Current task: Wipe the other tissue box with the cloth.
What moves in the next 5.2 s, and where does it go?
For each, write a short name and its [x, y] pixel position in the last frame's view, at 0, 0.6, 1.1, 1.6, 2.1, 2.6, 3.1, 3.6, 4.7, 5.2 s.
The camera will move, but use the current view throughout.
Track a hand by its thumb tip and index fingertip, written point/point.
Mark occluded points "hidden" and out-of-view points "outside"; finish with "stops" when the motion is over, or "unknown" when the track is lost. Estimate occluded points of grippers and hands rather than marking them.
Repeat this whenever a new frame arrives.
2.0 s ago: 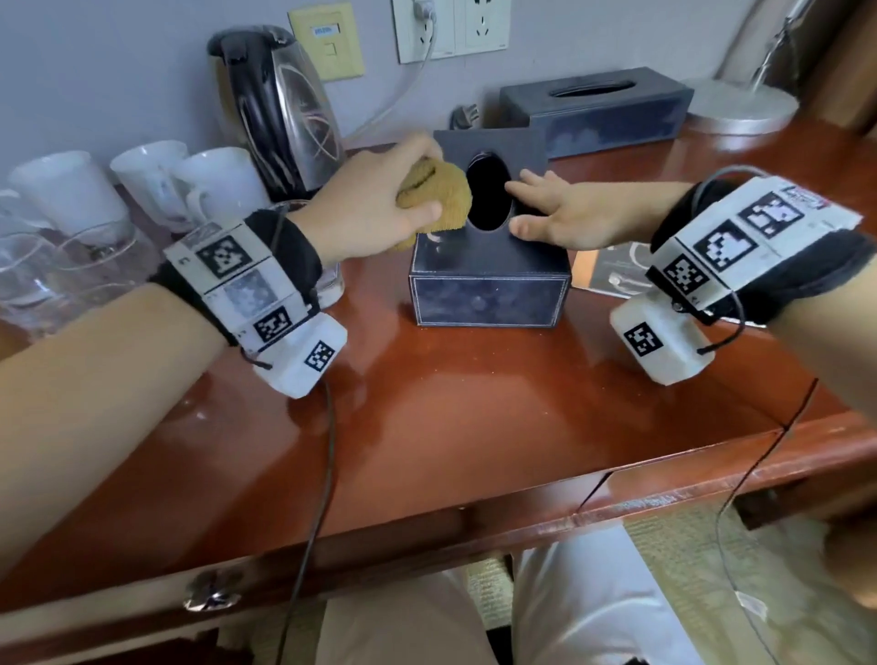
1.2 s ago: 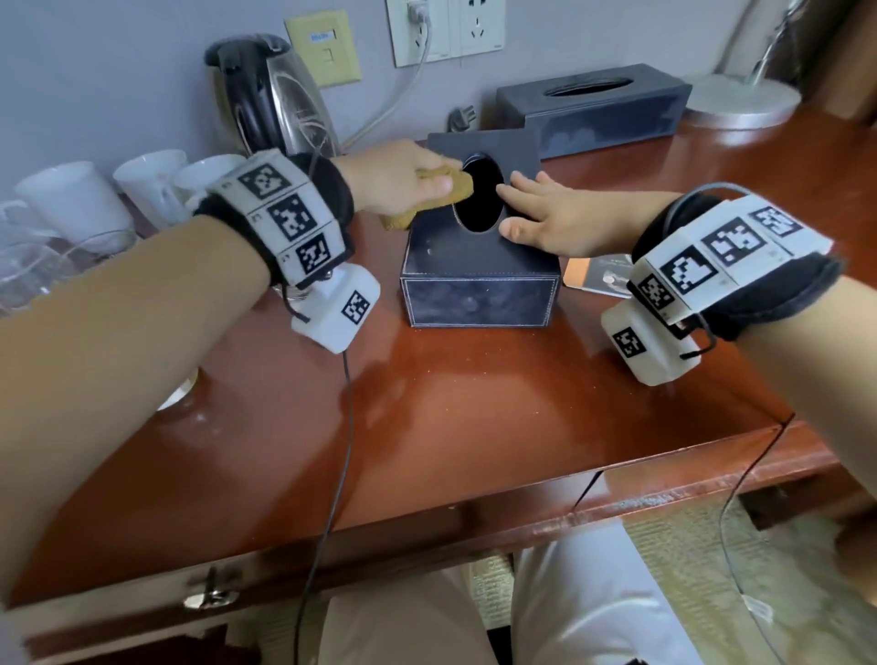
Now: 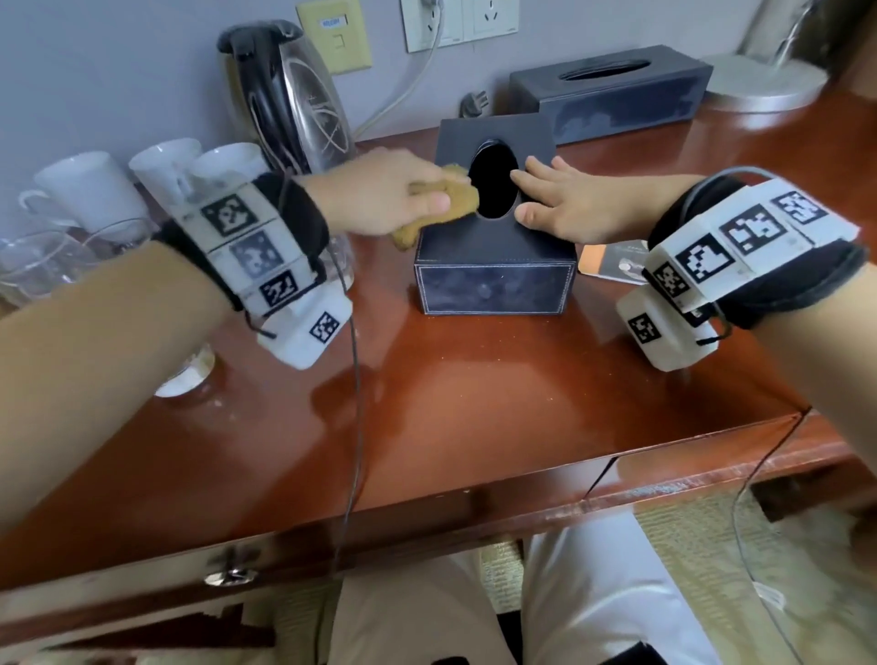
dark navy leather tissue box: [495, 221] [495, 220] [494, 224] [483, 124] [512, 114] [527, 110] [543, 105] [539, 93] [468, 80] [483, 92]
mustard yellow cloth: [443, 203] [435, 258] [419, 239] [406, 17] [418, 2] outside outside outside outside outside
left hand: [445, 196]/[466, 179] [423, 269]/[465, 239] [415, 217]/[439, 187] outside [414, 53]/outside [451, 45]/outside [468, 3]/outside outside outside outside
right hand: [521, 202]/[526, 168] [517, 207]/[521, 176] [485, 235]/[502, 243] [484, 65]/[474, 110] outside/[469, 86] [497, 17]/[481, 64] outside/[503, 48] [530, 1]/[516, 58] outside outside

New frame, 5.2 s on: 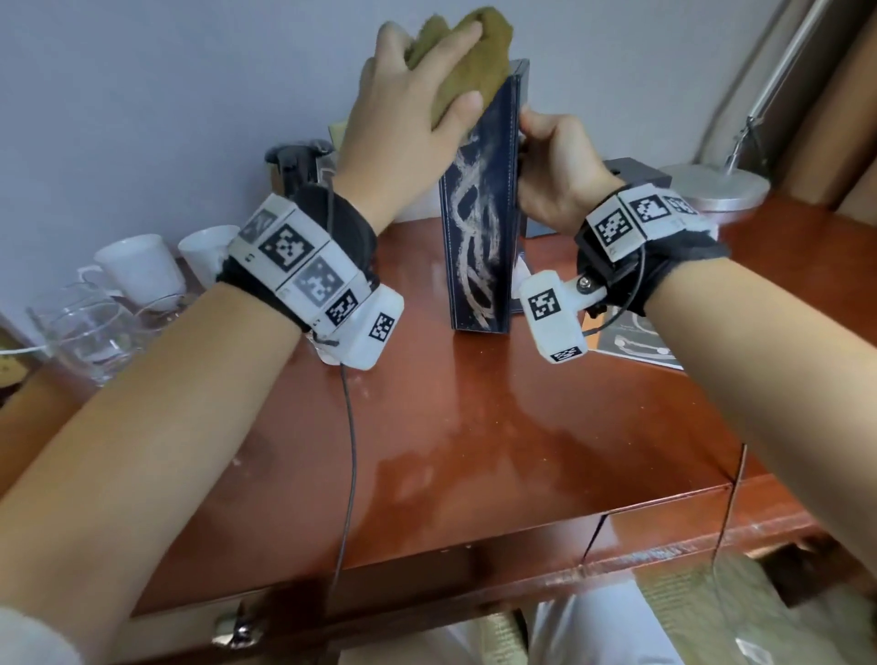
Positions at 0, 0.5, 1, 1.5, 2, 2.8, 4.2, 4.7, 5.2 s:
dark navy leather tissue box: [482, 206] [485, 205] [489, 214] [486, 206] [493, 184] [507, 161] [504, 158] [501, 137] [527, 135]
mustard yellow cloth: [467, 64] [465, 110] [489, 86] [457, 105] [464, 142] [476, 148] [502, 87] [479, 228] [482, 200]
left hand: [468, 88]/[465, 23] [463, 173]/[474, 107] [491, 143]/[491, 65] [474, 129]/[438, 48] [478, 159]/[432, 100] [481, 163]/[460, 109] [502, 85]/[494, 41] [481, 249]/[477, 189] [493, 200]/[470, 156]
right hand: [514, 115]/[476, 111] [512, 115]/[474, 114] [503, 125]/[467, 110] [507, 170]/[474, 164] [507, 157]/[480, 156] [520, 142]/[493, 123] [528, 137]/[509, 115] [530, 138]/[508, 118] [543, 137]/[535, 116]

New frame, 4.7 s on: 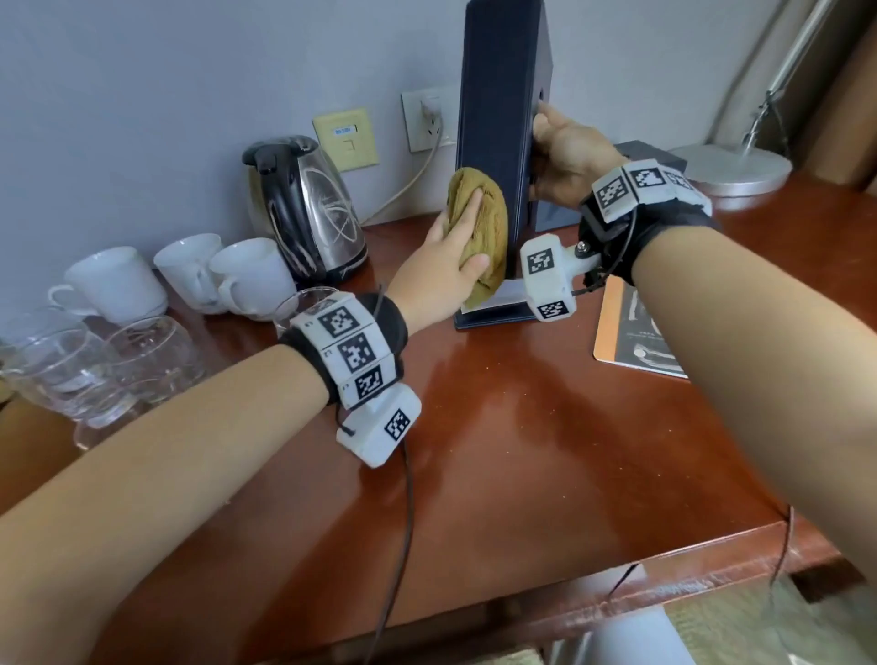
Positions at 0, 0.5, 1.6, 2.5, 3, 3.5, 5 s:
dark navy leather tissue box: [502, 126] [530, 122] [549, 251] [584, 316] [586, 311] [583, 313] [599, 327]
mustard yellow cloth: [480, 230] [482, 198] [424, 185] [497, 261] [475, 280] [516, 273] [576, 302]
left hand: [483, 254]/[477, 187] [494, 198]/[467, 149] [394, 158]/[390, 133] [504, 264]/[508, 261] [475, 268]/[467, 303] [515, 267]/[520, 283] [592, 325]/[561, 214]
right hand: [534, 125]/[509, 104] [548, 124]/[539, 100] [534, 211]/[507, 210] [612, 294]/[604, 261] [623, 280]/[628, 298] [623, 278]/[627, 292] [597, 251]/[611, 234]

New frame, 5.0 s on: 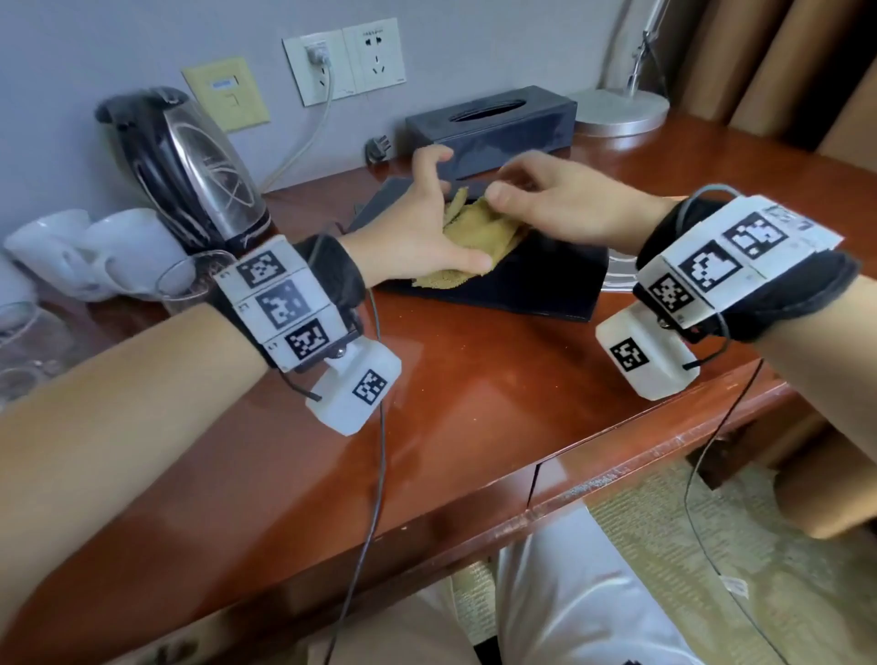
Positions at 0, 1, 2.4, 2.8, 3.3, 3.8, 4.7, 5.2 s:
dark navy leather tissue box: [496, 261] [513, 253] [372, 163] [365, 148] [364, 155] [370, 174] [392, 156] [392, 152]
mustard yellow cloth: [473, 239] [629, 130] [501, 187] [523, 119] [449, 206] [462, 220] [494, 195] [437, 172]
left hand: [488, 258]/[448, 152] [511, 262]/[493, 241] [305, 139]/[356, 152] [289, 147]/[338, 149] [316, 165]/[367, 160] [314, 175]/[369, 168] [377, 138]/[359, 150] [365, 147]/[360, 152]
right hand: [482, 184]/[499, 169] [615, 124]/[625, 138] [492, 166]/[484, 170] [516, 104]/[511, 90] [455, 197]/[467, 169] [455, 224]/[474, 191] [478, 189]/[509, 165] [435, 168]/[447, 120]

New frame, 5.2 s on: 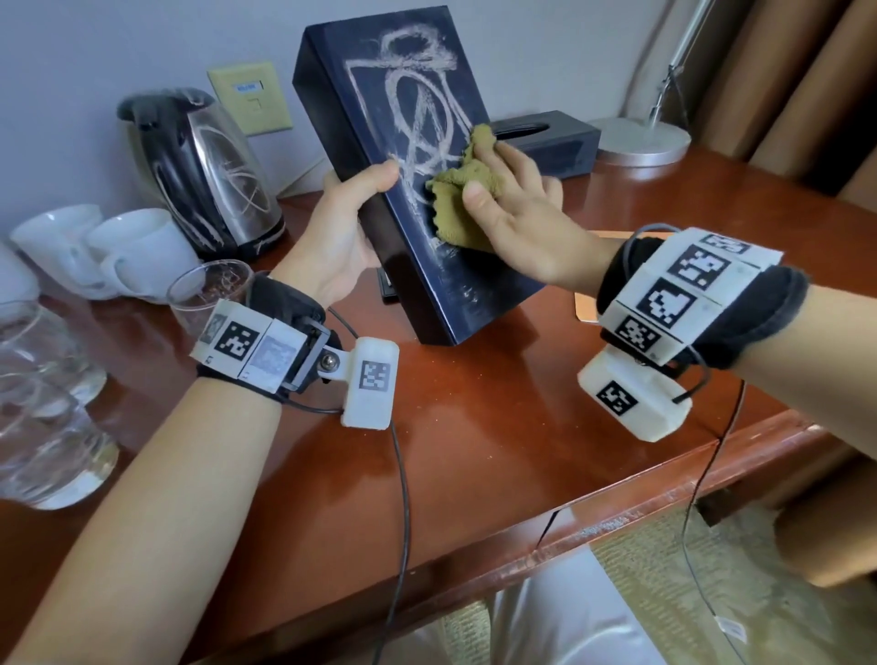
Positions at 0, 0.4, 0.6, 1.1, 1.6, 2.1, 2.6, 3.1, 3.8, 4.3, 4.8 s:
dark navy leather tissue box: [421, 173] [419, 180] [415, 187] [413, 181] [423, 184] [425, 186] [424, 179] [431, 188] [442, 182] [416, 182] [425, 183]
mustard yellow cloth: [465, 196] [448, 97] [420, 144] [442, 170] [417, 141] [400, 148] [466, 89] [436, 32] [416, 101] [450, 249] [475, 131]
left hand: [395, 167]/[385, 168] [400, 174]/[398, 173] [389, 178]/[403, 176] [396, 177]/[406, 170] [414, 177]/[385, 168] [422, 186]/[375, 165] [427, 191]/[391, 169] [422, 195]/[385, 169] [370, 136]/[405, 142] [348, 143]/[408, 152] [389, 136]/[380, 157]
right hand: [465, 192]/[478, 144] [465, 120]/[454, 55] [400, 174]/[420, 106] [447, 199]/[433, 106] [446, 165]/[395, 93] [432, 153]/[363, 109] [484, 91]/[467, 19] [460, 23]/outside [438, 107]/[389, 48] [484, 262]/[414, 228] [487, 116]/[487, 91]

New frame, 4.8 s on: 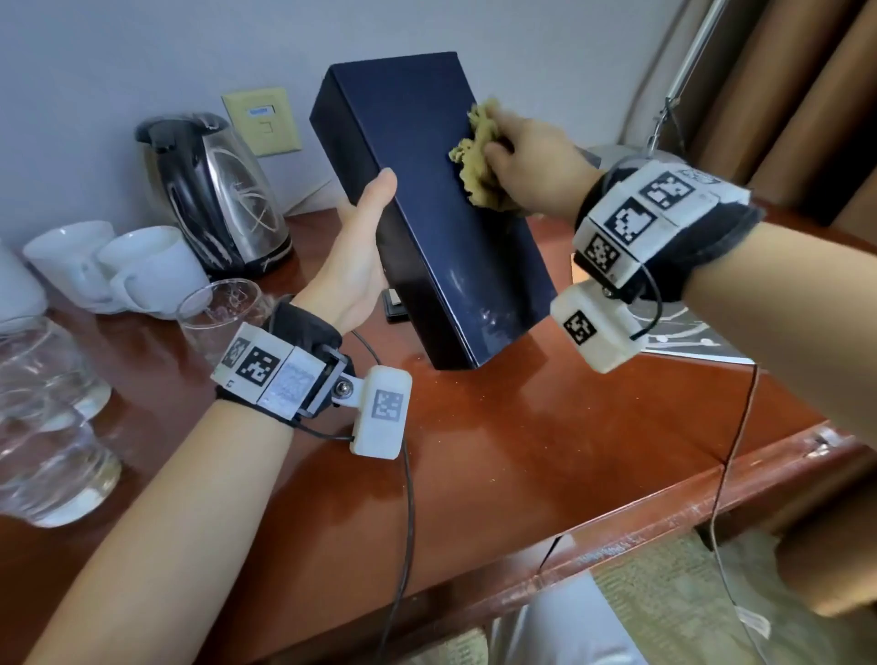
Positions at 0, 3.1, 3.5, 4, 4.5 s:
dark navy leather tissue box: [432, 208] [342, 96] [442, 139] [461, 162] [461, 148]
mustard yellow cloth: [481, 159] [562, 224] [644, 214] [635, 253] [609, 250]
left hand: [400, 165]/[388, 181] [276, 61]/[280, 91] [465, 110]/[413, 75] [476, 254]/[490, 154] [476, 257]/[498, 152]
right hand: [493, 146]/[493, 122] [580, 195]/[565, 212] [671, 191]/[635, 165] [612, 124]/[605, 213] [599, 164]/[587, 212]

